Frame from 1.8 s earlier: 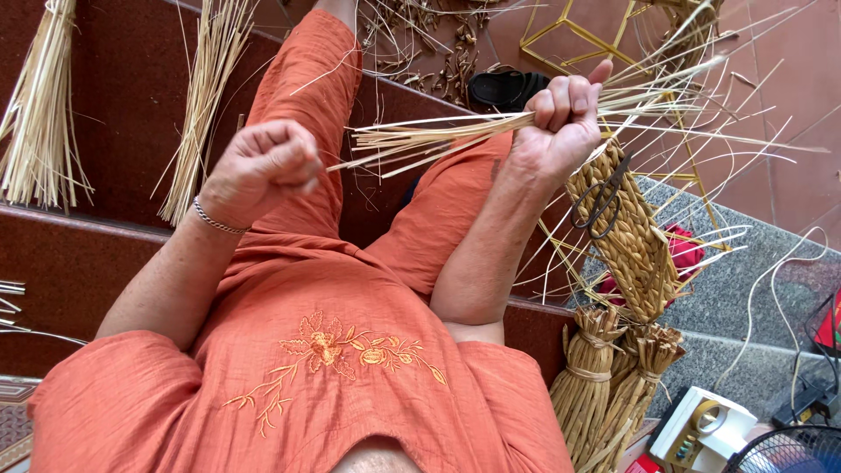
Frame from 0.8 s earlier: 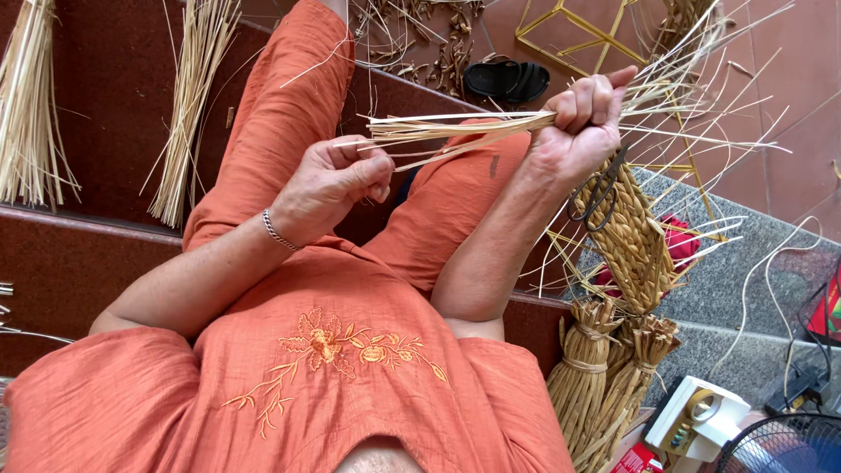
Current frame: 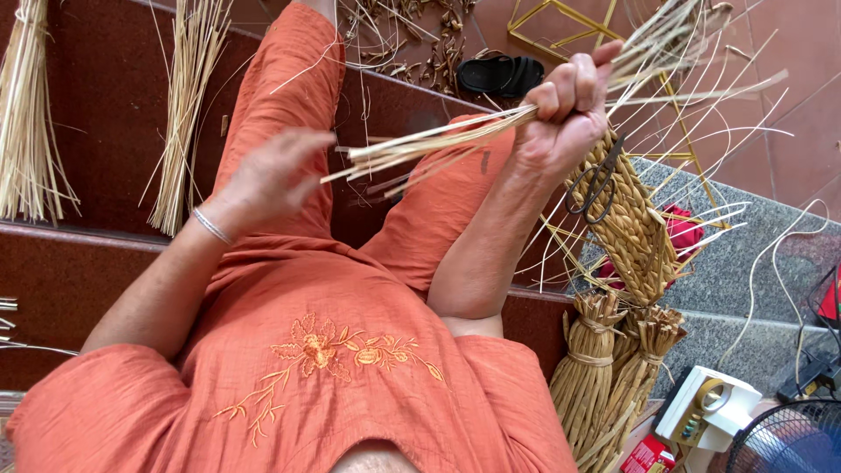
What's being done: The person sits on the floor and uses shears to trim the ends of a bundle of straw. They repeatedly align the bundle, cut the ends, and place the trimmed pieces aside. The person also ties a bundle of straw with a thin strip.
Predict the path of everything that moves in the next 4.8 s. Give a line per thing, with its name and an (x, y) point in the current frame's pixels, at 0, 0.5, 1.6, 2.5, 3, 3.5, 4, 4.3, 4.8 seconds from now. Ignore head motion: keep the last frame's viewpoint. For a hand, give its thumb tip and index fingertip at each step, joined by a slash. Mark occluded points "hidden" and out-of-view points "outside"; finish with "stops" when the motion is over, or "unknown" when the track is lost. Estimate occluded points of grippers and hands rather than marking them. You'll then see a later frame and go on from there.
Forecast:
loose bundle of pale straw: (559, 100) (509, 105) (544, 76) (540, 79) (537, 91) (502, 72) (461, 52) (452, 49) (439, 46)
left hand: (319, 176)/(331, 141) (402, 145)/(398, 153) (323, 76)/(349, 66) (319, 65)/(350, 69) (328, 88)/(337, 65) (340, 142)/(341, 138) (286, 146)/(292, 138) (264, 148)/(269, 135) (243, 149)/(254, 151)
right hand: (606, 67)/(614, 44) (564, 49)/(558, 34) (561, 55)/(564, 18) (553, 68)/(523, 46) (550, 78)/(503, 78) (506, 67)/(453, 80) (474, 31)/(456, 2) (480, 24)/outside (475, 12)/outside

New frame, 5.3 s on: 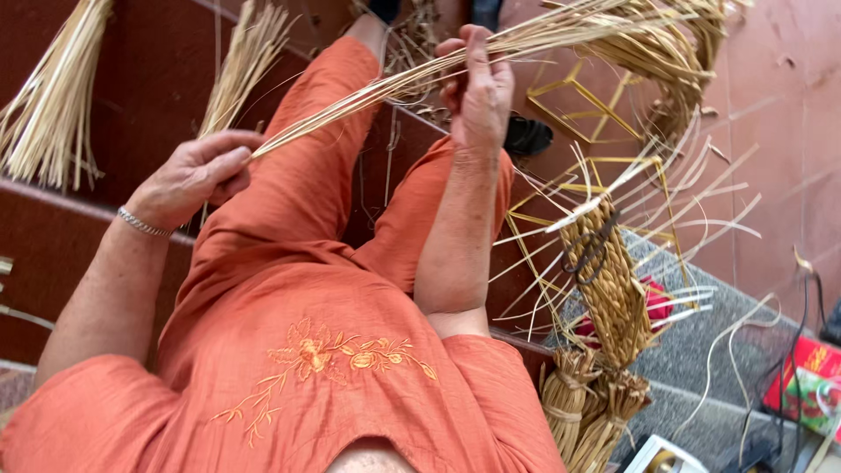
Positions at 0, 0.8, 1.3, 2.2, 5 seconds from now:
loose bundle of pale straw: (447, 66) (423, 65) (437, 57) (299, 26) outside
left hand: (242, 157)/(260, 153) (260, 156)/(261, 141) (222, 144)/(221, 134) (237, 122)/(258, 129) outside
right hand: (482, 33)/(466, 31) (498, 14)/(490, 21) (482, 6)/(478, 15) outside (313, 43)/(312, 44)

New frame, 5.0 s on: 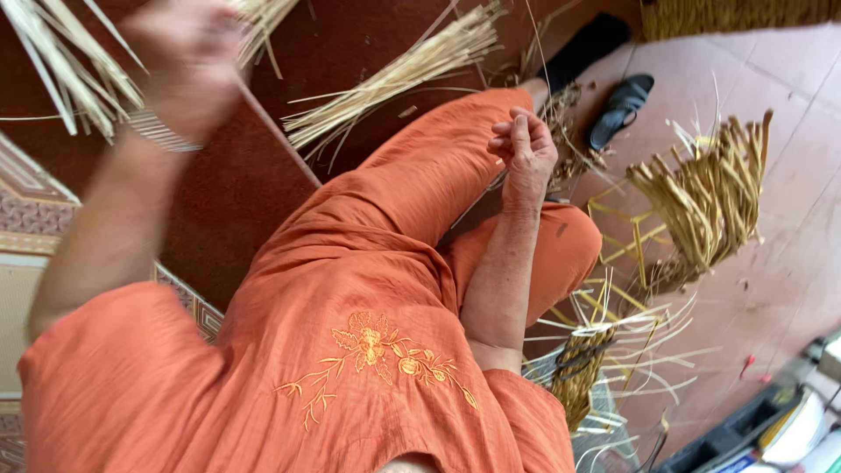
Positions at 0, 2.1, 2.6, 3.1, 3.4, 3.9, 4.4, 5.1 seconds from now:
single pale straw strip: hidden outside (262, 110) (436, 92) (512, 127) (448, 60) (452, 37) (422, 47)
fine straw strand: (539, 46) (516, 18) (525, 28) (554, 70) (535, 70) (499, 70) (477, 45) (435, 71)
left hand: (217, 27)/(231, 27) outside (235, 21)/(246, 25) (389, 99)/(388, 94) (395, 144)/(394, 140) (431, 23)/(438, 11) (447, 33)/(474, 5) outside
right hand: (522, 118)/(516, 113) (525, 91)/(519, 88) (533, 103)/(528, 99) (536, 124)/(525, 116) (558, 130)/(546, 107) (509, 147)/(495, 140) (494, 146)/(482, 149) (476, 183)/(467, 184)

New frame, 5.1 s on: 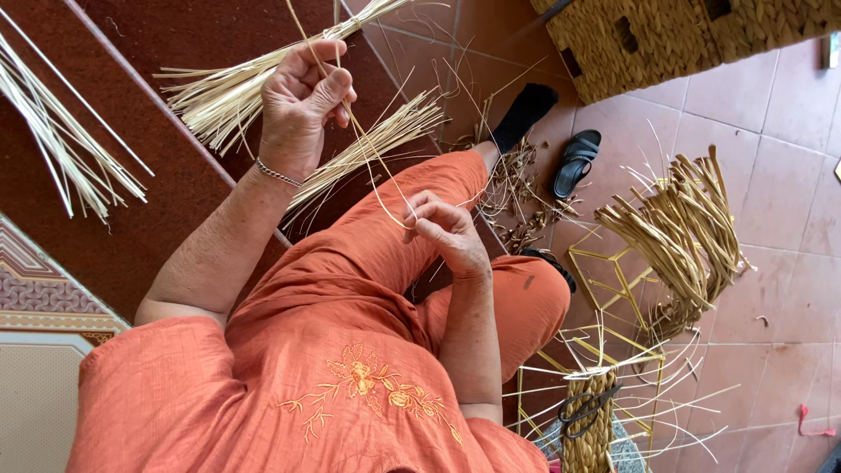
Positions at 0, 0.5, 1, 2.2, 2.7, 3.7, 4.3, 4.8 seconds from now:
single pale straw strip: (347, 112) (341, 111) (356, 121) (353, 156) (341, 157) (312, 145) (311, 150) (300, 146)
fine straw strand: (361, 129) (349, 115) (358, 124) (354, 158) (341, 160) hidden hidden hidden
left hand: (343, 75)/(340, 53) (331, 61)/(333, 62) (327, 66)/(335, 69) (359, 159)/(362, 156) (340, 134)/(347, 139) (288, 177)/(289, 165) (285, 166)/(286, 162) (280, 108)/(234, 19)
right hand: (417, 221)/(410, 223) (419, 216)/(417, 221) (412, 209)/(411, 208) (407, 209)/(405, 205) (388, 215)/(389, 223) (409, 208)/(410, 211) (406, 205)/(409, 207) (405, 204)/(407, 204)

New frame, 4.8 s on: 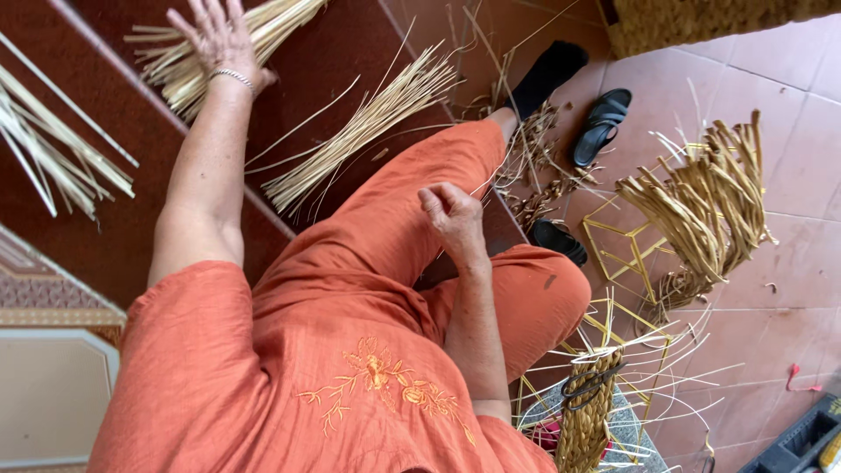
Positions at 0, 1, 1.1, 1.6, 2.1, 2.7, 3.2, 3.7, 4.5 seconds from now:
thick bundle of long straw: (256, 37) (525, 189) (549, 206) (566, 221) (612, 263) (654, 322) (630, 312) (629, 305) (620, 298)
thin straw binding strip: hidden (601, 194) (612, 219) (615, 244) (654, 295) (655, 347) (653, 355) (637, 327) (637, 326)
left hand: (286, 78)/outside (408, 220)/(420, 203) (422, 240)/(435, 215) (473, 259)/(465, 253) (523, 297)/(553, 265) (668, 354)/(666, 340) (638, 344)/(642, 347) (614, 321)/(617, 316) (643, 299)/(628, 293)
right hand: (423, 192)/(424, 191) (563, 220)/(587, 185) (574, 232)/(596, 199) (602, 279)/(625, 237) (633, 294)/(650, 269) (629, 333)/(644, 323) (640, 346)/(648, 321) (638, 337)/(643, 311) (634, 330)/(640, 297)

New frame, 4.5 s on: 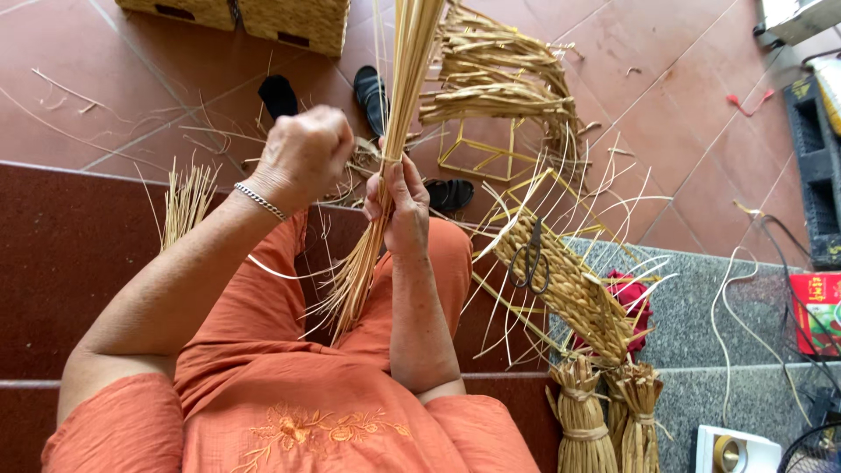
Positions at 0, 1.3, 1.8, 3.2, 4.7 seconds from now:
thick bundle of long straw: (392, 160) (381, 178) (393, 176) (392, 176) (415, 194)
thin straw binding strip: (388, 160) (381, 172) (403, 162) (403, 139) (335, 252)
left hand: (361, 140)/(347, 147) (381, 234)/(378, 241) (370, 252)/(355, 207) (364, 201)/(358, 183) (336, 219)/(330, 196)
right hand: (400, 166)/(385, 144) (362, 178)/(373, 153) (389, 172)/(390, 144) (389, 174)/(384, 157) (422, 179)/(424, 148)

